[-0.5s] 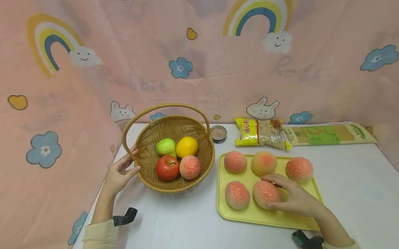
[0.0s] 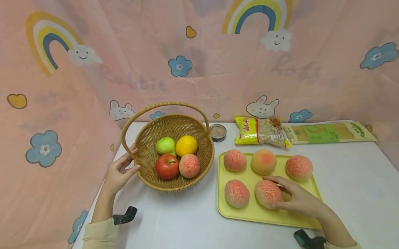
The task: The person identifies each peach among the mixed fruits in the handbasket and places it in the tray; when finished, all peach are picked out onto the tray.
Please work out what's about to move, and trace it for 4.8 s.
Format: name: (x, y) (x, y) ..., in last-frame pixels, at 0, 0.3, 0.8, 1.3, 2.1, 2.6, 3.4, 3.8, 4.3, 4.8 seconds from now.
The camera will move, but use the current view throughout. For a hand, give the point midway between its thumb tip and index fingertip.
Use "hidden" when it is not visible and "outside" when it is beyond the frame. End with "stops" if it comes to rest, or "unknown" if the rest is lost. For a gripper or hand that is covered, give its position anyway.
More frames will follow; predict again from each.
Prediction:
pink speckled peach: (190, 166) (190, 166) (190, 166) (190, 166) (190, 166) (189, 167) (190, 167) (189, 166) (188, 158) (229, 153)
right hand: (271, 188) (272, 185) (267, 171) (236, 153) (194, 152) (194, 164) (194, 165) (193, 165) (195, 155) (234, 150)

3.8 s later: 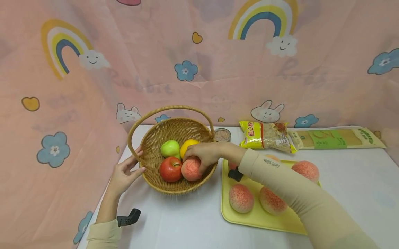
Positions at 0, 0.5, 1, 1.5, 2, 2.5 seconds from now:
pink speckled peach: (193, 169) (192, 161) (233, 157) (288, 174) (308, 197) (310, 205)
right hand: (197, 168) (199, 158) (239, 154) (294, 171) (313, 191) (316, 198)

